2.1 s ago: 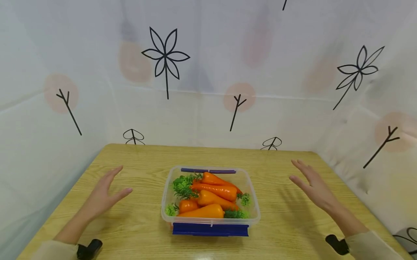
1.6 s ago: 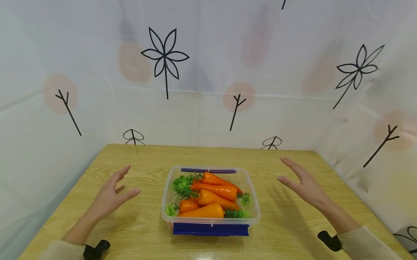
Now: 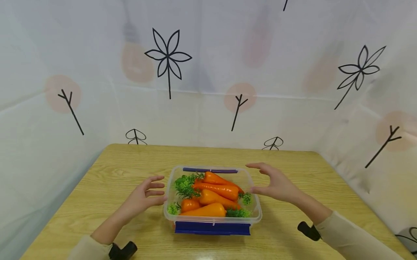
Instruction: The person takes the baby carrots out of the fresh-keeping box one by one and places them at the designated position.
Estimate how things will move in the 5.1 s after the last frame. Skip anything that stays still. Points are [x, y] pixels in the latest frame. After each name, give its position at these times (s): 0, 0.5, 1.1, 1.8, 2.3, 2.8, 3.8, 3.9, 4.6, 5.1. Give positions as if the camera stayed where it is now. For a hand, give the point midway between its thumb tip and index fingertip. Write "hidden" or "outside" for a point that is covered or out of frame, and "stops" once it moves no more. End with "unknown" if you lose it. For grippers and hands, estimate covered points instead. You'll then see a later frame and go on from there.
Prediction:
orange carrot with green top: [222, 190] [222, 190] [222, 190] [222, 190] [222, 189] [227, 185] [253, 173] [255, 172] [267, 175] [267, 177]
right hand: [254, 179] [244, 186] [237, 193] [233, 194] [233, 192] [241, 186] [266, 180] [268, 180] [277, 180] [277, 181]

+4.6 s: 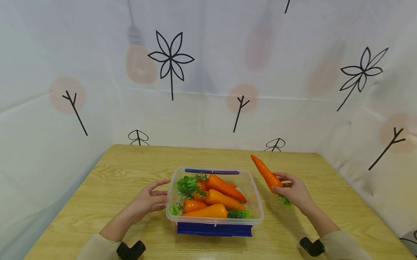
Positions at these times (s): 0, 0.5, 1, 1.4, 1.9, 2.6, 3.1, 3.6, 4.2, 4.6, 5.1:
orange carrot with green top: [269, 176] [269, 178] [268, 180] [262, 183] stops
right hand: [279, 181] [279, 183] [278, 184] [280, 181] [274, 171] [259, 165] [247, 165] [236, 167] [227, 173] [223, 177] [219, 184]

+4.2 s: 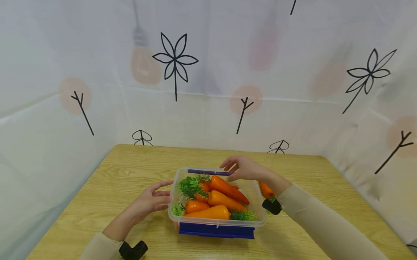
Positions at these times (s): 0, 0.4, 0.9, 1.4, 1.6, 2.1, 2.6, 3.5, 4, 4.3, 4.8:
orange carrot with green top: [227, 188] [227, 188] [227, 190] [226, 190] [226, 190] [224, 183] [225, 174] [247, 172] [257, 176] [263, 176] [273, 177]
right hand: [230, 175] [225, 178] [222, 185] [222, 190] [222, 189] [221, 180] [225, 167] [252, 161] [263, 163] [271, 163] [280, 162]

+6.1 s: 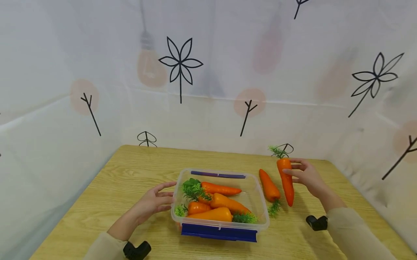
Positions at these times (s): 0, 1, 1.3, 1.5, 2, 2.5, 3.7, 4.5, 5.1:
orange carrot with green top: [287, 179] [281, 185] [278, 186] [280, 182] stops
right hand: [293, 165] [285, 174] [284, 175] [286, 173] [286, 166] [277, 167] [247, 190] [233, 203] [231, 203]

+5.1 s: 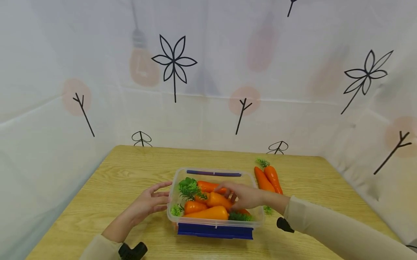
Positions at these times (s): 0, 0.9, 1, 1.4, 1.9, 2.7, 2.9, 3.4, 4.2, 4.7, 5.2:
light orange carrot with green top: [225, 202] [235, 186] [238, 184] [255, 179] [274, 179] [289, 181] [289, 181] [289, 185] stops
right hand: [227, 202] [238, 183] [241, 180] [258, 172] [279, 169] [294, 170] [294, 171] [294, 176] [294, 177] [288, 163] [269, 163]

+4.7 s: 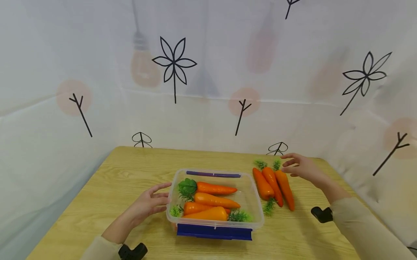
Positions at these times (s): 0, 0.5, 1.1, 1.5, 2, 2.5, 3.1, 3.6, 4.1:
light orange carrot with green top: [210, 214] [210, 214] [210, 214] [210, 214] [210, 214] [209, 214] [209, 212] [219, 200] [242, 175]
right hand: [287, 164] [268, 164] [241, 171] [220, 189] [206, 215] [209, 219] [213, 215] [229, 203] [251, 179]

